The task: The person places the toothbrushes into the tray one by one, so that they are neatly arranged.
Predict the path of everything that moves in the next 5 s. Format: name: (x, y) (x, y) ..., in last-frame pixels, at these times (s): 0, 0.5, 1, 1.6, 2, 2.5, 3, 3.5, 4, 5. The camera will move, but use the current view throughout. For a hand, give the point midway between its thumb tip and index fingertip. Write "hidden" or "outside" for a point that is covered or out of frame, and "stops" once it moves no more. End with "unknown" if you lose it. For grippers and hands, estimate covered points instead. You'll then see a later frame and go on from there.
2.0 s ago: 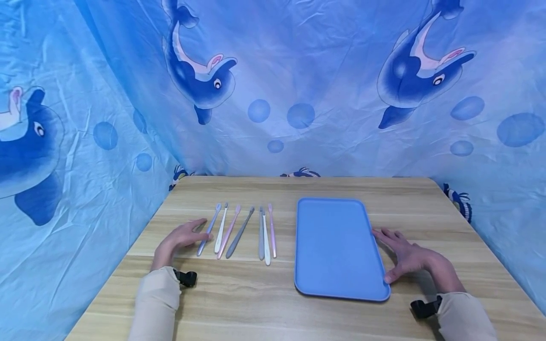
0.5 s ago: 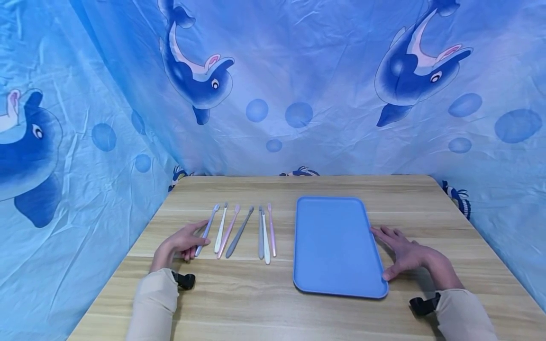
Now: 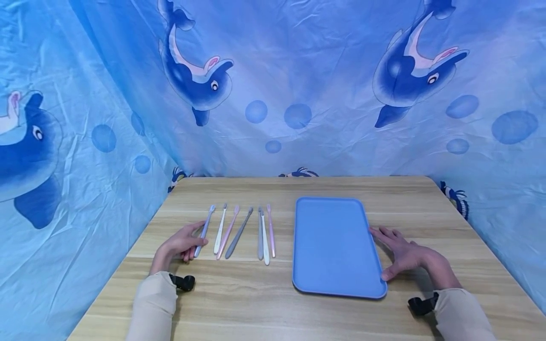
light blue toothbrush: (205, 230) (205, 224) (212, 213) (227, 209) (228, 210) (228, 210) (232, 208) (240, 208) (252, 206) (283, 210)
left hand: (200, 233) (200, 226) (207, 215) (223, 211) (224, 212) (224, 211) (227, 211) (236, 209) (248, 208) (279, 211)

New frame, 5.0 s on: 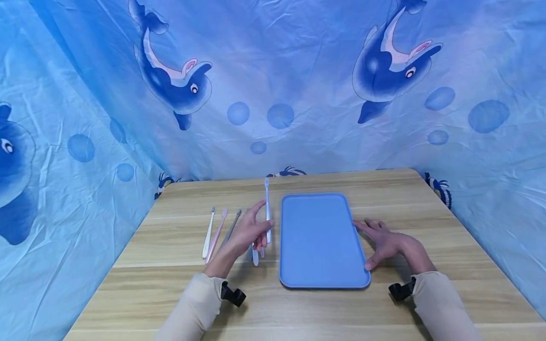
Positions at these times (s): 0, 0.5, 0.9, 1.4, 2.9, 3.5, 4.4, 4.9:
light blue toothbrush: (268, 210) (281, 214) (294, 218) (315, 225) (350, 235) (352, 239) stops
left hand: (264, 212) (278, 214) (293, 219) (313, 224) (350, 236) stops

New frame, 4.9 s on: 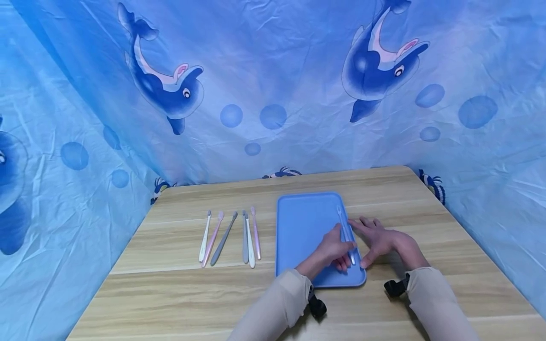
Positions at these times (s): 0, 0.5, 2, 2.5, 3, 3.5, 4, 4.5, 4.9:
left hand: (346, 235) (333, 220) (260, 199) (238, 195) (218, 198) (206, 200) (196, 208) (193, 221) (193, 229)

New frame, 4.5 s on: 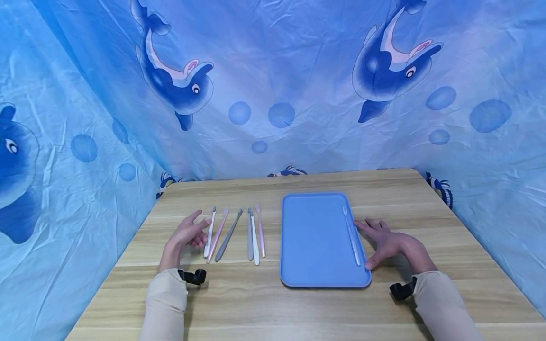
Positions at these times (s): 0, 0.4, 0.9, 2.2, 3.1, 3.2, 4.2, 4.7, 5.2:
white toothbrush: (210, 233) (210, 233) (209, 233) (208, 233) (210, 221) (211, 220) (238, 215) (256, 214) (264, 216)
left hand: (199, 217) (199, 225) (202, 229) (204, 232) (204, 217) (205, 215) (233, 209) (252, 209) (260, 212)

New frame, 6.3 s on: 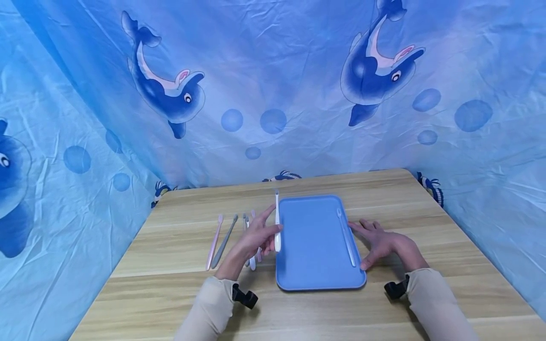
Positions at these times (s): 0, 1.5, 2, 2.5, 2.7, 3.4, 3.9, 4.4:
white toothbrush: (277, 221) (306, 228) (314, 226) (323, 228) (326, 228) (335, 235) (339, 236) (340, 236)
left hand: (275, 216) (305, 222) (312, 220) (321, 222) (325, 224) (335, 229) stops

